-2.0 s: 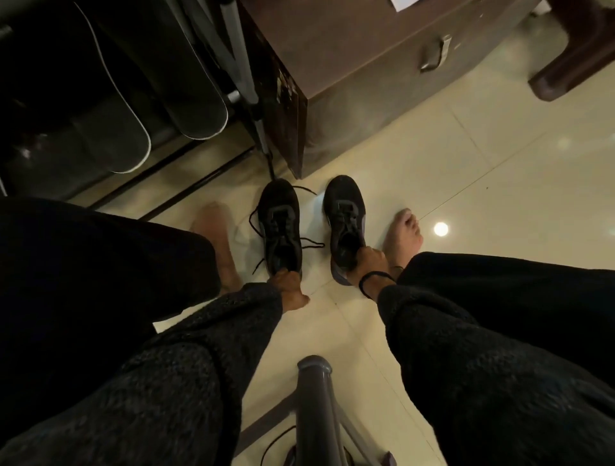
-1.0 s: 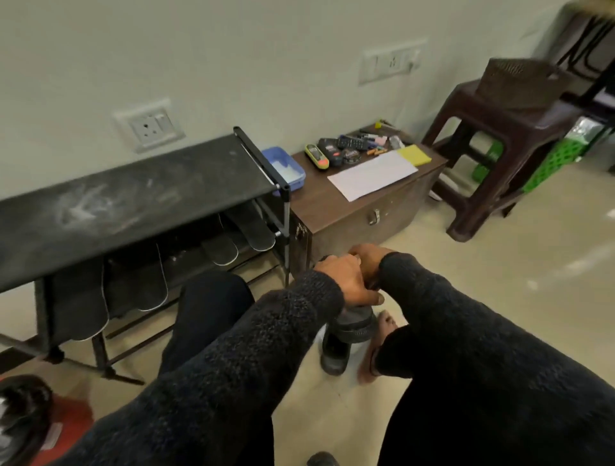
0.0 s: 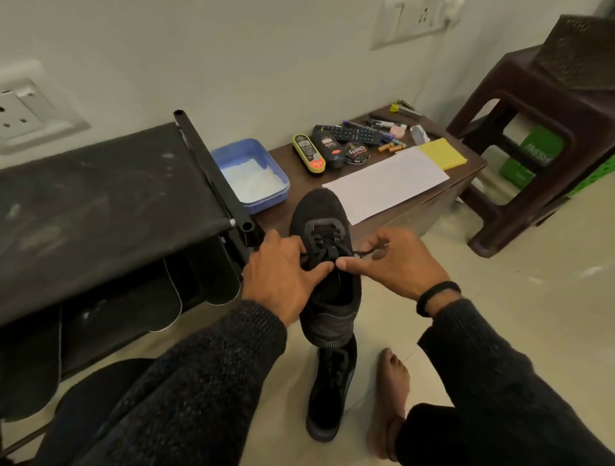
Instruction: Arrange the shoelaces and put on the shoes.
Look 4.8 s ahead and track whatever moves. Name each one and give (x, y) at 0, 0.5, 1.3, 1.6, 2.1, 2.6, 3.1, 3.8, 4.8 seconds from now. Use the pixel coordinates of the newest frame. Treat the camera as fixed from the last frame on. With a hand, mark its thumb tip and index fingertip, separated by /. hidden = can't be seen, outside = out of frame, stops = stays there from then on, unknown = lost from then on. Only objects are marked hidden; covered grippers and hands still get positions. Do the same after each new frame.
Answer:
black sneaker: (327, 269) (326, 266) (324, 247) stops
left hand: (334, 260)/(307, 259) (338, 253)/(318, 239) (328, 238)/(333, 236) (313, 224)/(316, 228) (309, 219)/(314, 221) (317, 223)/(324, 222) (309, 216)/(316, 213) (311, 216)/(317, 217) (305, 205)/(310, 204)
right hand: (341, 262)/(363, 255) (334, 261)/(334, 232) (338, 231)/(335, 234) (341, 223)/(339, 230) (345, 225)/(334, 222) (344, 225)/(339, 227) (339, 219)/(333, 218) (344, 215)/(340, 218) (321, 264)/(315, 218)

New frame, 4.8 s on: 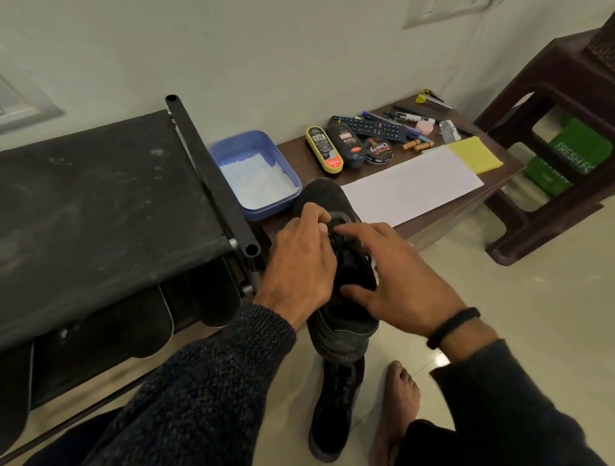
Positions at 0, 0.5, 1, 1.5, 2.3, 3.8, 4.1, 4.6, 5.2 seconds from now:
black sneaker: (340, 272) (345, 267) (344, 261) (342, 257) (342, 277) (337, 380) (336, 375) (337, 319) (330, 298)
left hand: (325, 221)/(330, 219) (341, 214)/(338, 209) (342, 226)/(328, 249) (309, 219)/(312, 221) (317, 125)/(342, 135) unknown
right hand: (340, 291)/(335, 234) (344, 247)/(369, 227) (345, 245)/(355, 230) (386, 236)/(394, 228) (428, 142)/(444, 138) unknown

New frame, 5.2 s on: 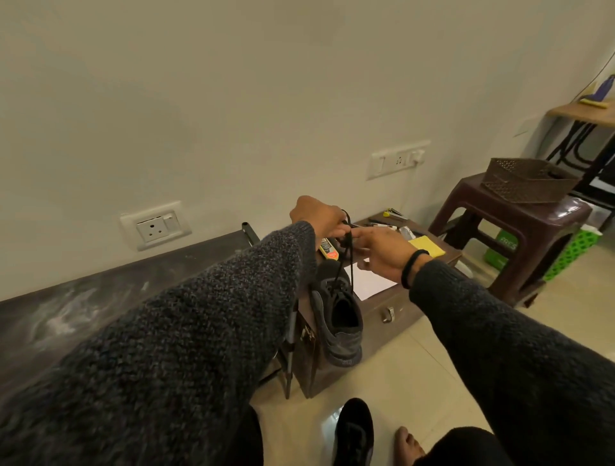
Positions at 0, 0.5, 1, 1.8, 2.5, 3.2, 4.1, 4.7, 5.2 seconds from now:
left hand: (347, 219)/(340, 223) (338, 279)/(343, 281) (351, 290)/(354, 285) (342, 306)/(349, 306) (334, 317)/(329, 291) (328, 314)/(332, 299) (332, 312)/(337, 291) (341, 304)/(339, 303) (341, 305)/(332, 287)
right hand: (355, 247)/(341, 240) (340, 255)/(345, 256) (364, 300)/(354, 293) (340, 292)/(345, 290) (350, 311)/(350, 307) (344, 302)/(353, 287) (352, 303)/(352, 302) (344, 301)/(350, 288) (350, 321)/(360, 315)

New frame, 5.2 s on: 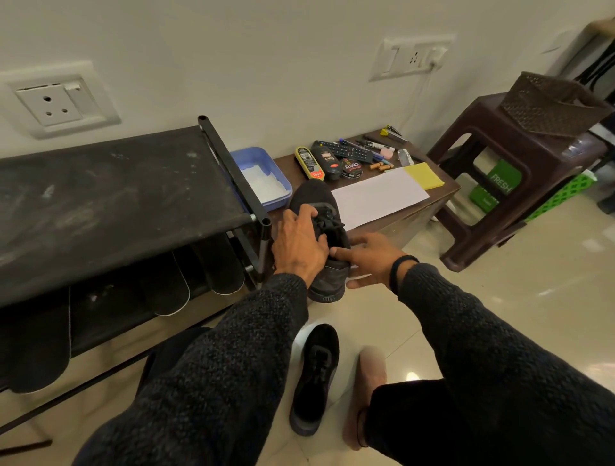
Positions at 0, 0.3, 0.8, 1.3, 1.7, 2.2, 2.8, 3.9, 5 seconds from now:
black sneaker: (327, 239) (328, 240) (339, 271) (328, 364) (293, 375) (282, 360) (280, 359) (281, 355) hidden
left hand: (324, 236)/(315, 213) (331, 247)/(325, 212) (353, 286)/(353, 270) (363, 397)/(353, 395) (310, 436)/(298, 409) (273, 398)/(274, 383) (295, 423)/(274, 394) (302, 418)/(296, 397) outside
right hand: (333, 254)/(345, 248) (343, 269)/(343, 267) (371, 309)/(377, 312) (379, 416)/(379, 424) (316, 390)/(319, 397) (307, 391)/(305, 393) (304, 395)/(304, 396) (301, 406)/(304, 391) outside

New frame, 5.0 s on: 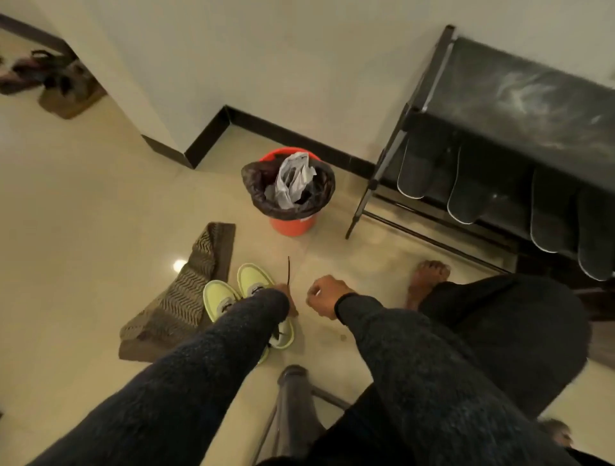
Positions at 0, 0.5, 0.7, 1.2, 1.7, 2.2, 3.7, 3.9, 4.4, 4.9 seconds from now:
yellow and grey sneaker with black laces: (263, 294) (265, 300) (271, 309) (317, 317) (414, 276) outside outside outside outside outside
left hand: (293, 313)/(282, 305) (306, 365)/(288, 345) (309, 359)/(290, 341) (314, 304)/(316, 305) (479, 288)/(471, 276) outside outside outside outside outside
right hand: (309, 300)/(311, 300) (324, 312)/(326, 321) (328, 313)/(326, 316) (325, 277)/(340, 292) (415, 261)/(425, 257) outside outside outside outside outside

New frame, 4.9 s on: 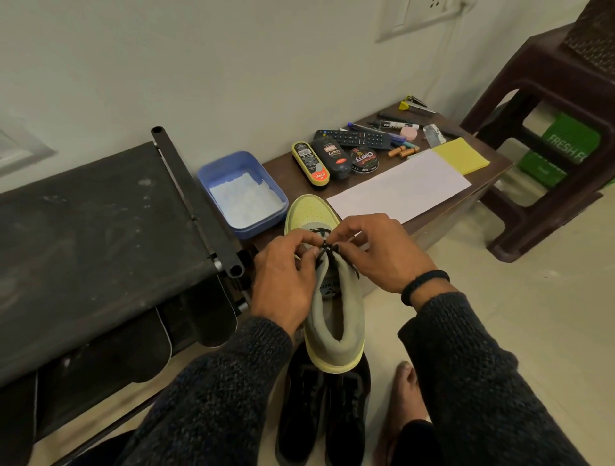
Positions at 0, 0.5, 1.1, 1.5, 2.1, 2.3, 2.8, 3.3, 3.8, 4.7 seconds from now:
yellow and grey sneaker with black laces: (328, 282) (327, 281) (324, 278) (324, 279) (328, 276) (331, 272) (328, 269) (326, 266) (325, 270) (332, 263)
left hand: (313, 244)/(322, 236) (305, 238)/(311, 237) (305, 246)/(316, 226) (309, 229)/(315, 228) (313, 265)/(306, 245) (313, 260)/(302, 257) (333, 262)/(311, 246) (330, 241)/(318, 261) (310, 227)/(319, 227) (293, 224)/(299, 229)
right hand: (334, 242)/(327, 241) (346, 230)/(336, 229) (342, 229)/(336, 229) (345, 222)/(328, 218) (342, 263)/(351, 222) (355, 259)/(340, 250) (332, 264)/(333, 254) (336, 257)/(332, 243) (329, 230)/(338, 224) (363, 228)/(375, 219)

